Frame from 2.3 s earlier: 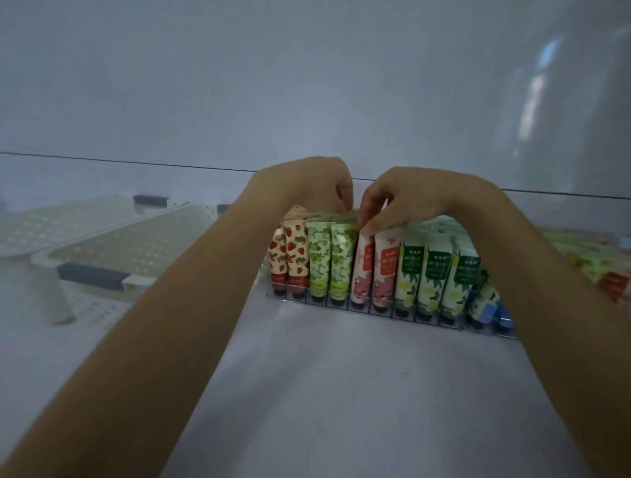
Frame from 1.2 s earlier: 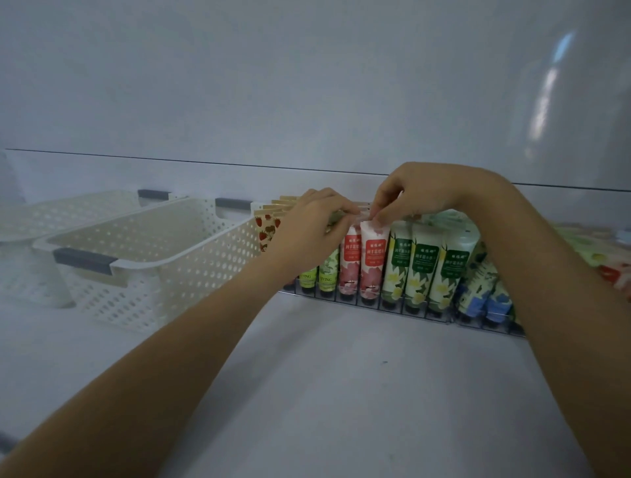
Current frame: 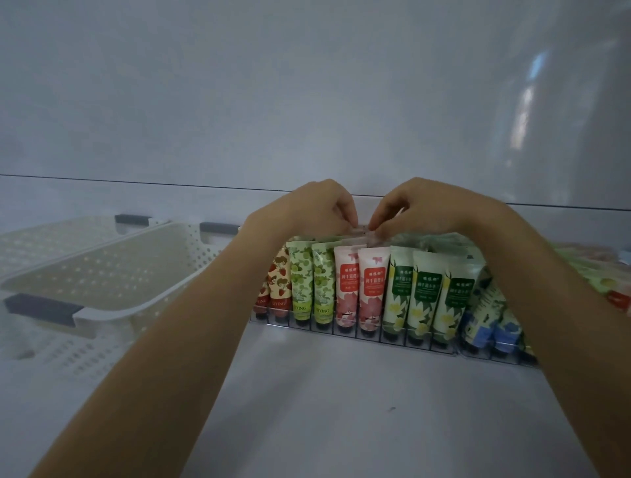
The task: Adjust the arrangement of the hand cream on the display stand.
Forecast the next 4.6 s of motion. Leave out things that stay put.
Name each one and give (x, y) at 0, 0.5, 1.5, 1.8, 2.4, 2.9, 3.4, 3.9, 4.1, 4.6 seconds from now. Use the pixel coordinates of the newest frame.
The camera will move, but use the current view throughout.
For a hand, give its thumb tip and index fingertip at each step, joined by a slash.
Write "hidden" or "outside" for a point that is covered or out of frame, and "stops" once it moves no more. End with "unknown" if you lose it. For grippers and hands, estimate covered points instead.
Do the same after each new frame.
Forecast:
left hand: (353, 226)/(358, 228) (355, 229)/(360, 227) (336, 216)/(347, 217) (342, 222)/(357, 228) (327, 216)/(340, 223) (334, 222)/(342, 226) (334, 221)/(343, 224) (341, 213)/(352, 217) (352, 221)/(365, 223) (351, 219)/(365, 215)
right hand: (367, 235)/(364, 234) (361, 217)/(361, 222) (371, 221)/(365, 221) (374, 231)/(367, 235) (361, 222)/(348, 222) (357, 221)/(348, 223) (356, 214)/(348, 215) (375, 202)/(362, 203) (385, 225)/(369, 227) (386, 223)/(368, 228)

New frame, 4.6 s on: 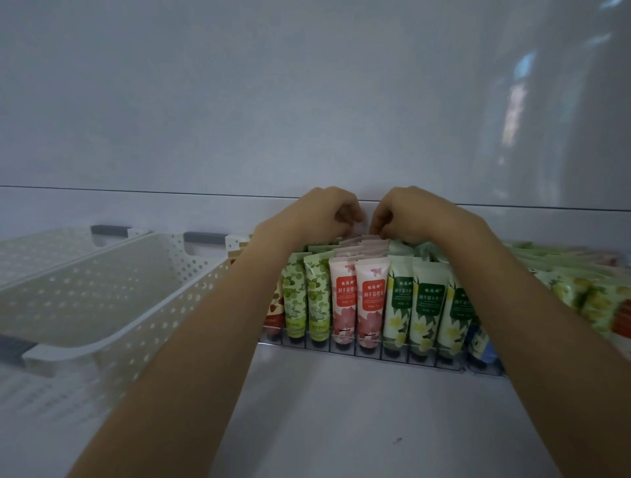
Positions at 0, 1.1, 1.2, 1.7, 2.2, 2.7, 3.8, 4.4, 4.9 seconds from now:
left hand: (346, 226)/(361, 221) (366, 216)/(375, 214) (369, 225)/(376, 222) (385, 254)/(374, 255) (384, 255)/(366, 258) (407, 243)/(399, 247) (400, 260)/(405, 259) (377, 229)/(384, 233) (376, 244)/(389, 252)
right hand: (383, 230)/(364, 235) (377, 235)/(375, 233) (381, 251)/(378, 247) (395, 265)/(392, 258) (410, 252)/(405, 249) (428, 277)/(426, 269) (463, 273)/(461, 269) (409, 231)/(400, 230) (398, 246)/(383, 249)

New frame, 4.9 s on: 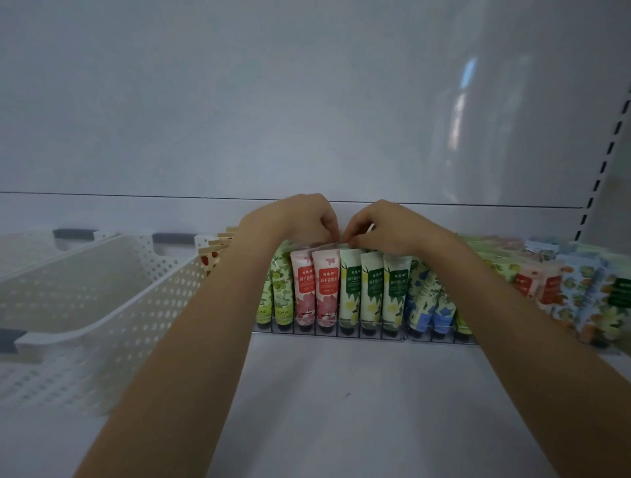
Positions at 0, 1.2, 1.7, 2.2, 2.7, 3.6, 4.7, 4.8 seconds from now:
left hand: (330, 239)/(341, 245) (347, 238)/(357, 241) (360, 236)/(373, 239) (360, 235)/(377, 238) (338, 229)/(346, 230) (338, 227)/(348, 230) (360, 236)/(352, 241) (358, 239)/(353, 243)
right hand: (349, 239)/(337, 243) (363, 238)/(362, 245) (391, 244)/(378, 241) (390, 242)/(376, 245) (347, 232)/(343, 233) (367, 220)/(354, 220) (387, 236)/(380, 238) (385, 236)/(377, 239)

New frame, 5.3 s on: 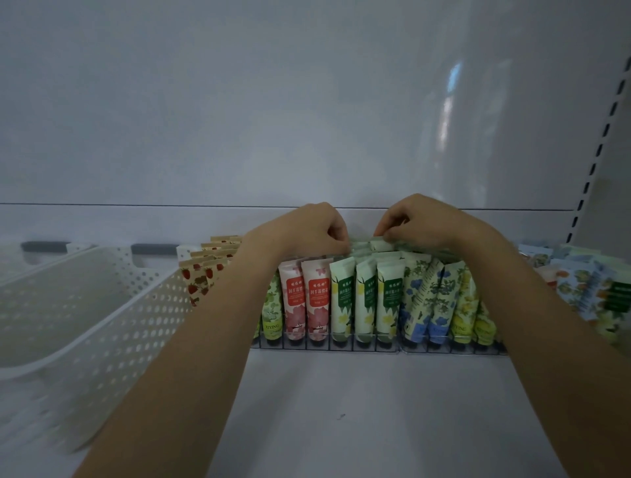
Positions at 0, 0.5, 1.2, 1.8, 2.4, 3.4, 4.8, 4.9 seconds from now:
blue floral hand cream tube: (447, 305) (447, 305) (447, 305) (447, 305) (447, 305) (469, 315) (442, 302) (440, 302)
left hand: (352, 246)/(347, 252) (321, 220)/(330, 220) (336, 232)/(346, 227) (336, 231)/(345, 226) (342, 230)/(354, 237) (411, 242)/(418, 241) (428, 260)/(430, 259) (430, 251)/(430, 253)
right hand: (380, 235)/(372, 239) (371, 208)/(360, 207) (363, 228)/(345, 230) (378, 227)/(366, 227) (373, 240)/(365, 241) (436, 282)/(425, 274) (441, 268)/(441, 265) (439, 259)/(437, 260)

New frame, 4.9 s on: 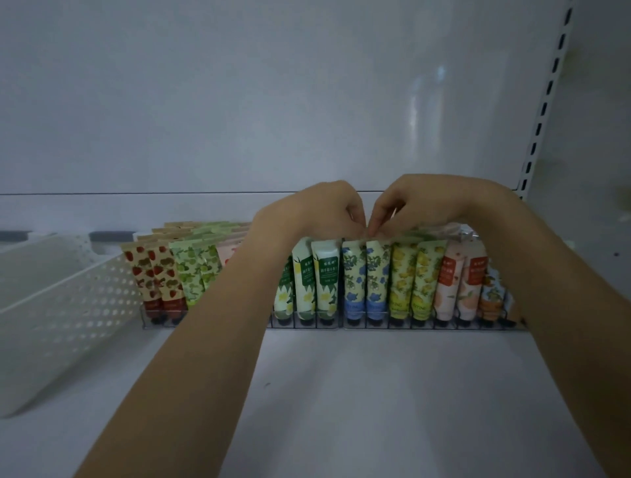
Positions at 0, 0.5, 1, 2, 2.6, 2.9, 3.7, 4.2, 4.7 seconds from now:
left hand: (364, 230)/(364, 232) (334, 231)/(340, 232) (335, 228)/(342, 230) (313, 237)/(316, 229) (327, 205)/(338, 206) (320, 221)/(332, 220) (331, 215)/(339, 218) (346, 216)/(350, 212) (349, 220)/(354, 215)
right hand: (370, 237)/(366, 237) (352, 228)/(344, 227) (354, 231)/(338, 231) (355, 230)/(340, 235) (362, 216)/(357, 214) (351, 221)/(342, 223) (360, 204)/(344, 208) (368, 220)/(352, 219) (366, 217)/(354, 217)

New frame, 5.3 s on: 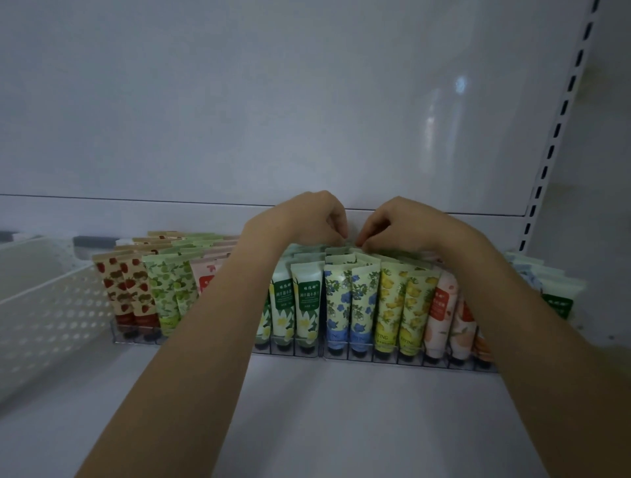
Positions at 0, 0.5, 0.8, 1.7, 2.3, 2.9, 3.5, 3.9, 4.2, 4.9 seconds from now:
left hand: (345, 240)/(347, 237) (344, 246)/(347, 245) (348, 236)/(348, 236) (349, 253)/(349, 250) (350, 269)/(350, 264) (382, 271)/(375, 268) (378, 268)/(362, 266) (389, 252)/(384, 258) (395, 260)/(387, 267) (369, 251)/(369, 254)
right hand: (357, 247)/(349, 247) (357, 247)/(349, 250) (358, 238)/(353, 238) (358, 253)/(353, 251) (366, 265)/(365, 259) (388, 260)/(386, 257) (392, 270)/(394, 265) (406, 266)/(402, 261) (407, 274)/(405, 270) (379, 262)/(383, 257)

